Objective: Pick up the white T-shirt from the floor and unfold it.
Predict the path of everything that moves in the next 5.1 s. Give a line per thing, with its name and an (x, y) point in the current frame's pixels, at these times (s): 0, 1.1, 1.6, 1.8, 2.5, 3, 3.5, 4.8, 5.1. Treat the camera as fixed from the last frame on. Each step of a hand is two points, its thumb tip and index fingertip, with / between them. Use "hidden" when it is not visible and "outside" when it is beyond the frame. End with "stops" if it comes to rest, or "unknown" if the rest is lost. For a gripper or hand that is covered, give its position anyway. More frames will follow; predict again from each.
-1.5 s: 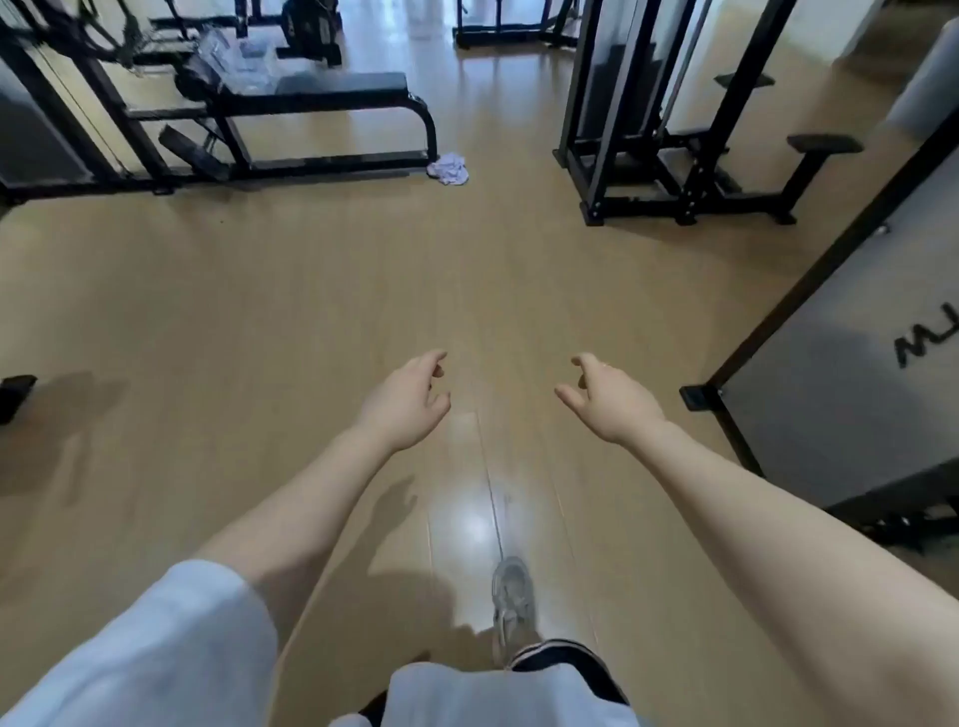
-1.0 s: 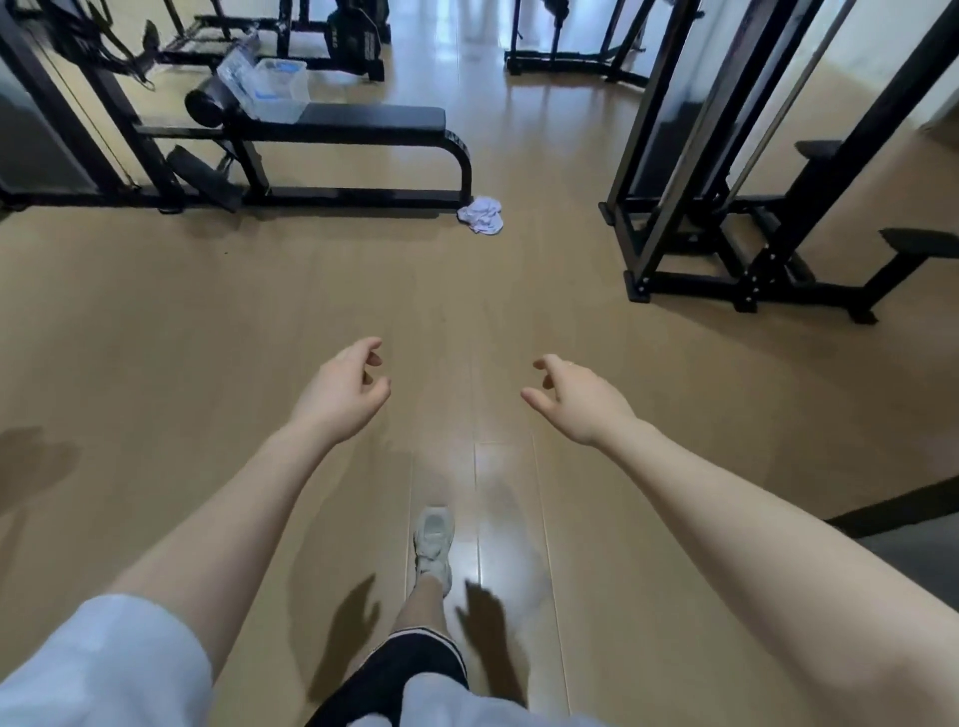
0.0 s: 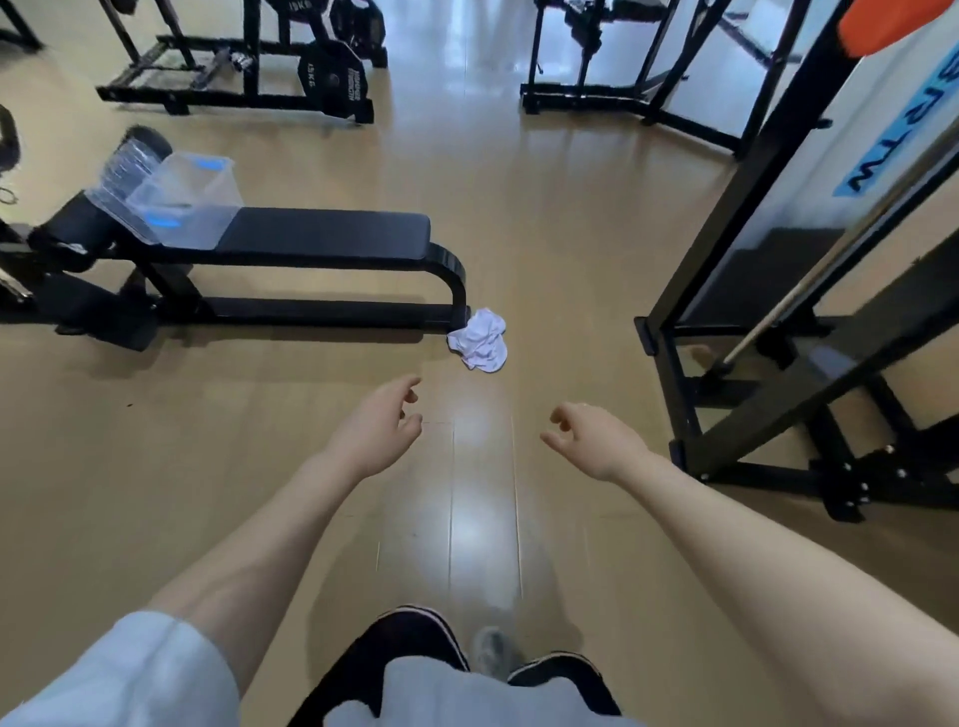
white NASA T-shirt: (479, 340) (479, 340) (479, 340) (482, 336) (499, 220) (504, 142) (492, 145) (540, 150) (532, 149)
left hand: (419, 410)/(418, 371) (494, 215)/(490, 215) (473, 296)/(469, 296) (465, 325)/(463, 327) (499, 202)/(485, 198) (500, 88)/(497, 92) (493, 81)/(490, 89) (515, 85)/(520, 84) (509, 80)/(514, 79)
right hand: (541, 429)/(553, 417) (525, 228)/(527, 235) (490, 305)/(489, 308) (476, 343)/(476, 342) (502, 193)/(502, 199) (507, 101)/(504, 96) (493, 97)/(491, 89) (527, 83)/(530, 81) (518, 75)/(519, 79)

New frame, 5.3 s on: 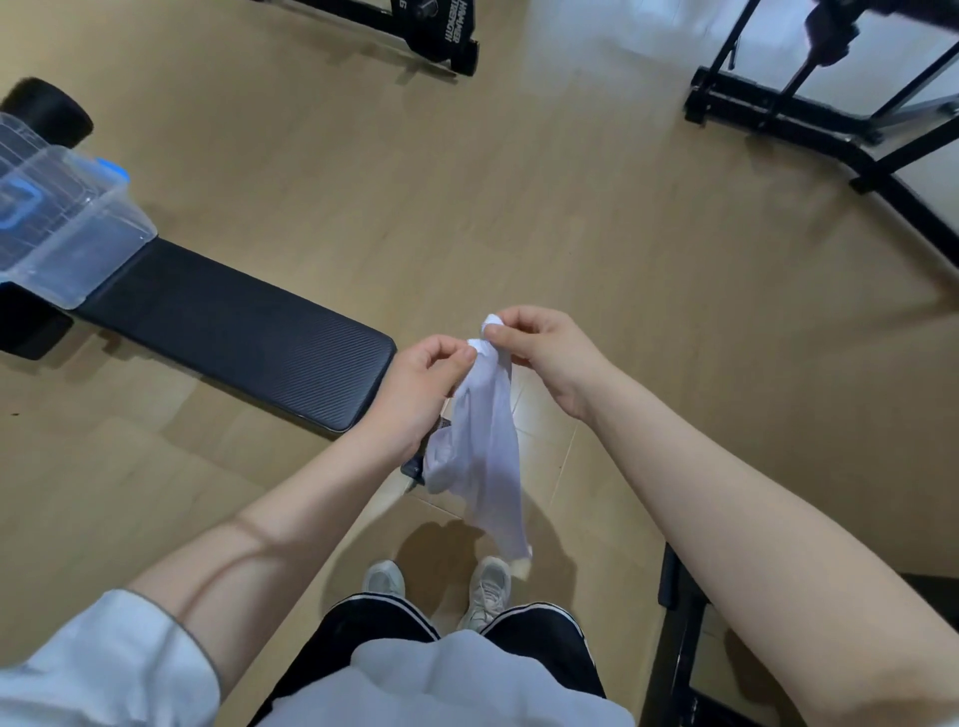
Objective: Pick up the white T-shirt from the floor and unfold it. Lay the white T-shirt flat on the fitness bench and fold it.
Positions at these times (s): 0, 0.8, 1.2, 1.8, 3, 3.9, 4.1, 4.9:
white NASA T-shirt: (479, 450) (464, 448) (452, 449) (428, 421) (451, 442) (262, 333) (238, 311) (219, 311)
left hand: (473, 349)/(478, 360) (456, 321)/(475, 344) (472, 318)/(465, 342) (369, 306)/(384, 321) (360, 357)/(371, 351) (115, 306)/(121, 301) (101, 303)/(98, 298) (110, 313)/(84, 300)
right hand: (484, 331)/(488, 335) (481, 327)/(493, 309) (462, 352)/(458, 346) (417, 372)/(397, 343) (526, 357)/(518, 332) (254, 201)/(253, 209) (230, 213)/(226, 218) (196, 237)/(195, 227)

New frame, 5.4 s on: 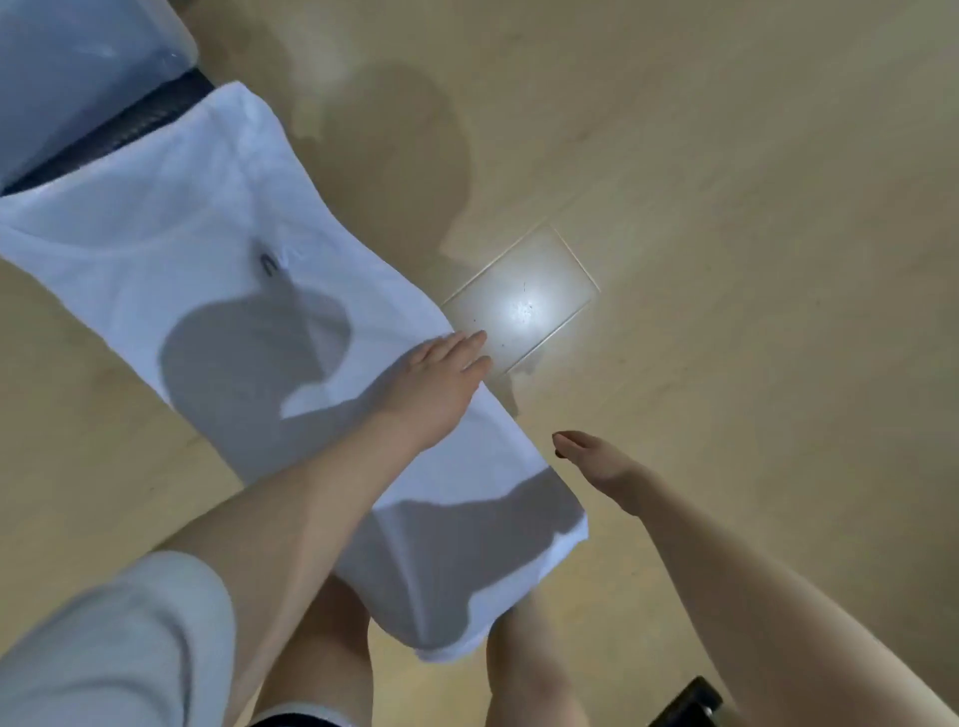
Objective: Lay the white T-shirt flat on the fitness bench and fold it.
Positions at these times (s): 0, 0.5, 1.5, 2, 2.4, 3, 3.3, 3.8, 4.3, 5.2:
white NASA T-shirt: (322, 367) (406, 437) (371, 427) (361, 400) (342, 434) (327, 422) (296, 439) (252, 532) (336, 439) (397, 559)
left hand: (457, 371)/(488, 341) (483, 375)/(471, 381) (407, 402)/(416, 333) (386, 509)/(417, 436) (276, 560)/(304, 503) (238, 426)/(251, 411) (222, 444)/(243, 436) (139, 475)/(117, 450) (314, 428)/(326, 393) (404, 627)/(393, 591)
right hand: (556, 441)/(547, 447) (559, 488)/(569, 496) (501, 485)/(534, 442) (397, 563)/(439, 509) (404, 686)/(445, 662) (365, 556)/(355, 532) (353, 573)/(368, 548) (382, 674)/(387, 702) (478, 619)/(498, 589) (491, 687)/(484, 681)

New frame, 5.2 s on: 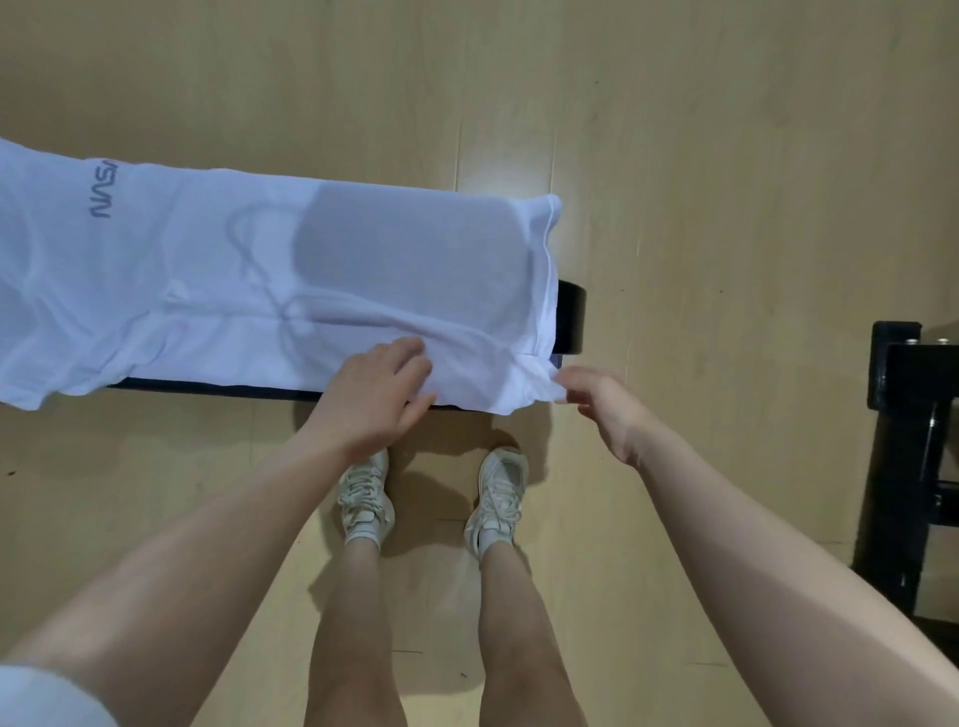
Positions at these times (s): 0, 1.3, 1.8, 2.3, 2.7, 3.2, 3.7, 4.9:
white NASA T-shirt: (285, 285) (245, 269) (194, 277) (25, 268) (75, 266) (77, 271) (129, 280) (194, 211)
left hand: (429, 393)/(411, 386) (317, 357)/(280, 301) (54, 387)/(74, 398) outside outside outside (172, 362)/(139, 310) (243, 146)/(240, 150)
right hand: (544, 379)/(543, 386) (445, 375)/(485, 333) (166, 367)/(155, 336) (89, 339)/(124, 346) (142, 358)/(143, 330) (229, 415)/(201, 393) (257, 369)/(275, 302) (349, 164)/(365, 172)

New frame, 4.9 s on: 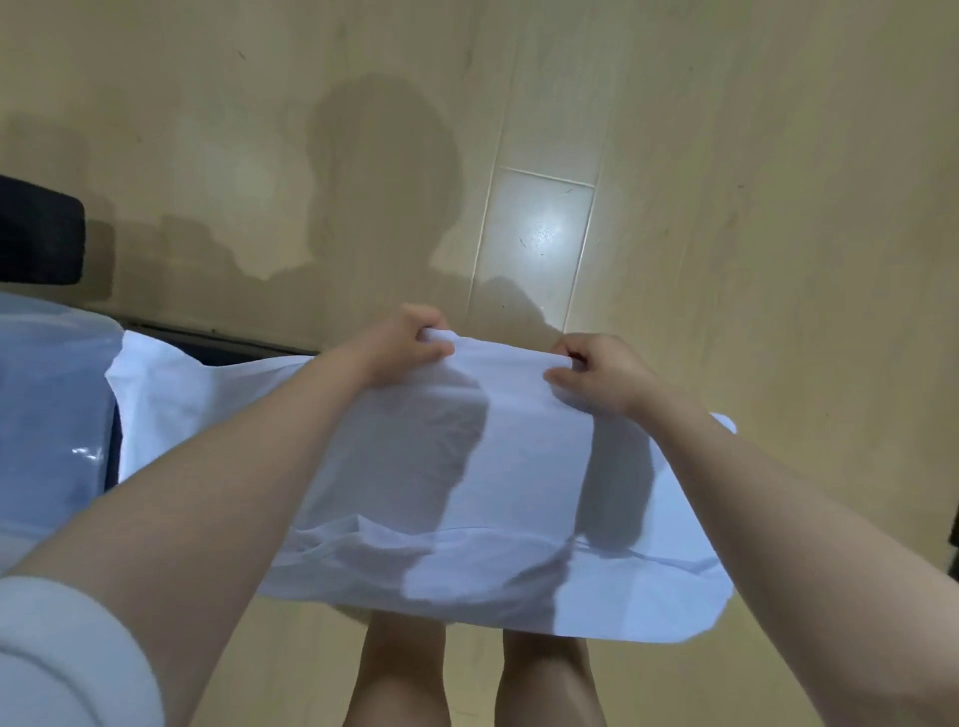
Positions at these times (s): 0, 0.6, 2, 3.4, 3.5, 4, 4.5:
white NASA T-shirt: (442, 487) (430, 510) (485, 525) (458, 506) (451, 502) (419, 534) (418, 528)
left hand: (448, 347)/(444, 349) (388, 508)/(393, 476) (639, 433)/(616, 441) (193, 360)/(219, 313) (209, 355)/(222, 338) (94, 459)/(147, 457) (178, 437)/(204, 404)
right hand: (554, 371)/(567, 379) (633, 532)/(612, 500) (783, 465)/(800, 478) (369, 432)/(361, 426) (345, 442)/(358, 424) (390, 530)/(360, 492) (395, 436)/(394, 418)

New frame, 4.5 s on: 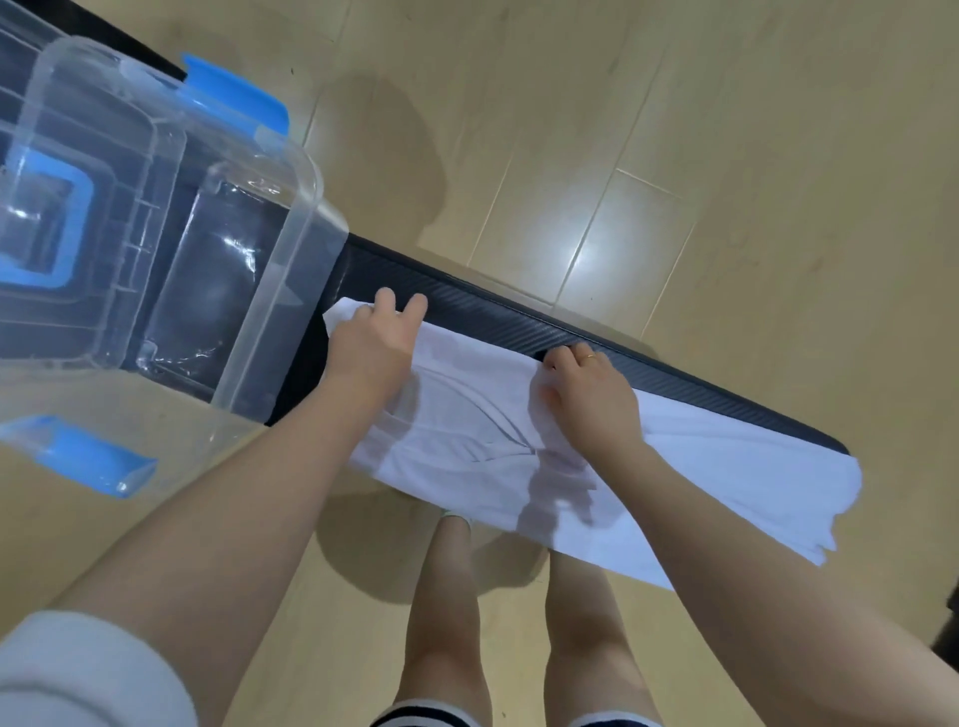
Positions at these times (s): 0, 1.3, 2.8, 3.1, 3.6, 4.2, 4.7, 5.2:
white NASA T-shirt: (577, 457) (573, 423) (614, 446) (588, 437) (574, 423) (557, 455) (520, 441) (561, 507)
left hand: (377, 335)/(401, 311) (519, 410)/(535, 406) (702, 467)/(692, 400) (664, 439)/(618, 370) (562, 397)/(530, 339) (323, 390)/(300, 392) (309, 380)/(316, 385) (325, 444)/(326, 456)
right hand: (562, 375)/(556, 361) (739, 493)/(722, 486) (798, 488)/(819, 458) (695, 470)/(723, 426) (728, 399)/(720, 393) (415, 263)/(416, 243) (382, 253)/(384, 246) (401, 236)/(422, 281)

